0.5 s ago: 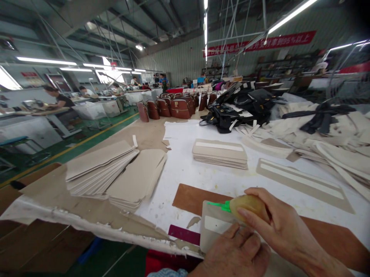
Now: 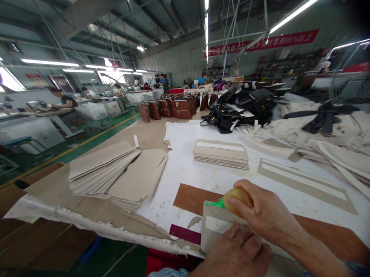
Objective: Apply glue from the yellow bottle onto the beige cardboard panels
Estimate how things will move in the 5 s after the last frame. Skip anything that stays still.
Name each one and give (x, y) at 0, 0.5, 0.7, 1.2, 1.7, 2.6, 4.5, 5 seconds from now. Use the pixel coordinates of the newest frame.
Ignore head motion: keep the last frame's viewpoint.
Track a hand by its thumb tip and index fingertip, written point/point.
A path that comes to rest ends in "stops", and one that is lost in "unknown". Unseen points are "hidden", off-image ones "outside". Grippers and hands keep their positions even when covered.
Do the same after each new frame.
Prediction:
beige cardboard panel with white band: (242, 233) (242, 234) (241, 233) (242, 234) (247, 236) (244, 235) (251, 239) (250, 239)
yellow glue bottle with green nozzle: (237, 201) (231, 196) (229, 196) (235, 195) (243, 195) (229, 192) hidden (278, 202)
left hand: outside/(267, 249) (264, 272)/(267, 252) (265, 272)/(267, 250) outside/(266, 247) outside/(267, 246) outside/(267, 247) outside/(268, 246) outside/(266, 245)
right hand: (231, 198)/(235, 197) (227, 192)/(233, 194) (225, 191)/(230, 193) (232, 190)/(236, 192) (239, 190)/(243, 193) (226, 188)/(230, 189) unknown

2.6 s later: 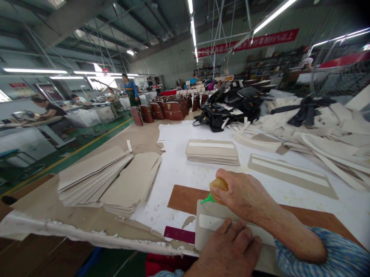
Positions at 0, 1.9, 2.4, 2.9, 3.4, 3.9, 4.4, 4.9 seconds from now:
yellow glue bottle with green nozzle: (220, 190) hidden (266, 195) (251, 192) (270, 196) (286, 200) (321, 209) hidden

